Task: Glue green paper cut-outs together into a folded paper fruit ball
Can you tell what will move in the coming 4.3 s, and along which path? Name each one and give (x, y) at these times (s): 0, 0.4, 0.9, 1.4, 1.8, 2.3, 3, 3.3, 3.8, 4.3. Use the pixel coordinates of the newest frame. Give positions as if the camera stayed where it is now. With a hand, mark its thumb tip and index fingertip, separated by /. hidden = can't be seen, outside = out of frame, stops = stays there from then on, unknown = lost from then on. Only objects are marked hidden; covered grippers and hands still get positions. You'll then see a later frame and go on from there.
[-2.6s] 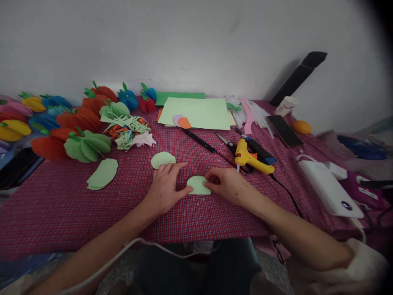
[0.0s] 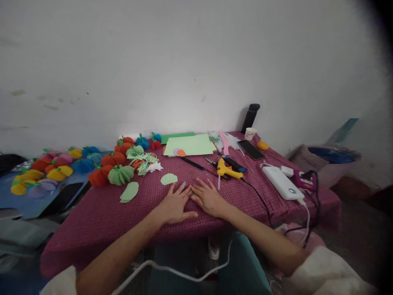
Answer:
right hand: (194, 196)/(190, 188) (198, 202)/(194, 190) (196, 212)/(194, 194) (196, 214)/(193, 195) (198, 208)/(198, 191) (193, 207)/(194, 187) (195, 210)/(194, 189) (219, 179)/(213, 169) (233, 177)/(224, 167) (232, 176)/(225, 165)

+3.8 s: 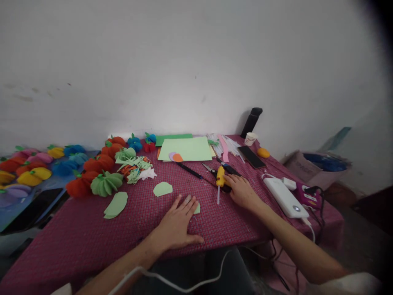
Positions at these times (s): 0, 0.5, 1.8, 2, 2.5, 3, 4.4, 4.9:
yellow hot glue gun: (221, 176) (221, 177) (221, 194) (226, 197) (222, 194) (211, 192) (211, 196) (211, 197)
left hand: (202, 244)/(201, 204) (208, 245)/(205, 205) (175, 185)/(182, 179) (179, 195)/(187, 200) (198, 233)/(198, 215) (213, 241)/(199, 218) (219, 250)/(201, 217) (219, 248)/(201, 218)
right hand: (233, 190)/(224, 178) (232, 188)/(225, 175) (218, 207)/(213, 206) (222, 215)/(218, 211) (215, 207)/(215, 210) (204, 207)/(208, 208) (208, 213)/(209, 212) (208, 213)/(208, 212)

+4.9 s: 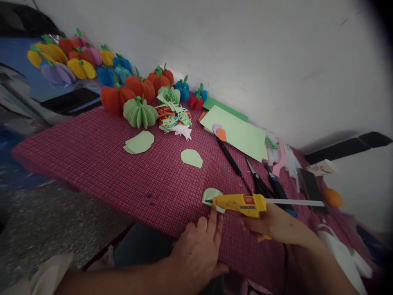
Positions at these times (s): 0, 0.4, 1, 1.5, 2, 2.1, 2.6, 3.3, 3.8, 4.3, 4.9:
yellow hot glue gun: (246, 204) (245, 201) (246, 196) (250, 196) (255, 198) (256, 199) (260, 205) (265, 216) (265, 221) (265, 216) (262, 207)
right hand: (238, 222)/(234, 218) (236, 218)/(232, 212) (237, 210)/(230, 202) (242, 210)/(233, 199) (251, 214)/(241, 208) (251, 214)/(241, 207) (256, 220)/(245, 210) (262, 234)/(250, 221) (263, 238)/(253, 231) (262, 231)/(252, 223) (257, 221)/(248, 215)

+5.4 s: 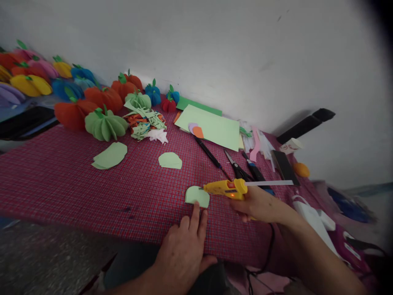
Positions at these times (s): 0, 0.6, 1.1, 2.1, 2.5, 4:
yellow hot glue gun: (232, 188) (223, 187) (228, 187) (242, 198) (243, 205) (222, 188)
right hand: (230, 204)/(224, 204) (221, 202)/(212, 197) (226, 202)/(220, 200) (240, 213)/(234, 210) (243, 220)/(238, 219) (221, 204)/(213, 200)

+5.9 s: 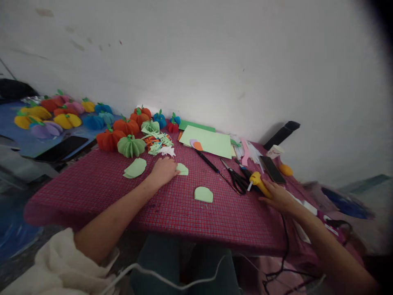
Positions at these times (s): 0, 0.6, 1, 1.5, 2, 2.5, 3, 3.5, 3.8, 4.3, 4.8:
light green folded paper cut-out: (182, 170) (210, 179) (210, 181) (209, 188) (207, 191) stops
left hand: (179, 171)/(175, 169) (201, 179)/(211, 174) (208, 176)/(204, 181) (207, 181)/(201, 184) (202, 187)/(192, 185) (202, 191)/(193, 185) (201, 193)/(193, 185) stops
right hand: (261, 195)/(260, 182) (212, 176)/(211, 180) (213, 179)/(214, 184) (215, 184)/(216, 193) (212, 187)/(213, 195) (211, 188)/(213, 195) (210, 188)/(212, 195) (210, 188)/(212, 196) (209, 188)/(212, 195) (209, 191)/(212, 195) (210, 193)/(213, 195)

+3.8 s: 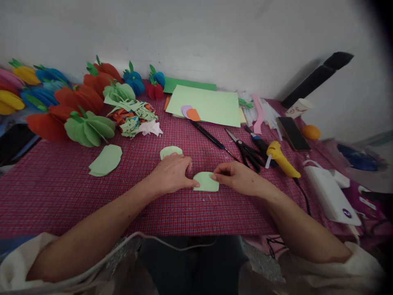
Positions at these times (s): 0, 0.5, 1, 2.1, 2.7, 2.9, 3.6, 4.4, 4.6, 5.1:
left hand: (199, 186)/(188, 173) (198, 186)/(189, 173) (198, 185)/(189, 173) (199, 171)/(196, 163) (204, 184)/(201, 184) (202, 185)/(202, 185) (199, 187)/(196, 191) (194, 201)/(206, 192) (192, 201)/(203, 193) (188, 199)/(200, 194)
right hand: (211, 176)/(215, 184) (211, 179)/(215, 183) (212, 181)/(216, 182) (224, 171)/(222, 174) (215, 185)/(213, 184) (214, 184)/(211, 184) (216, 183)/(212, 182) (217, 200)/(207, 191) stops

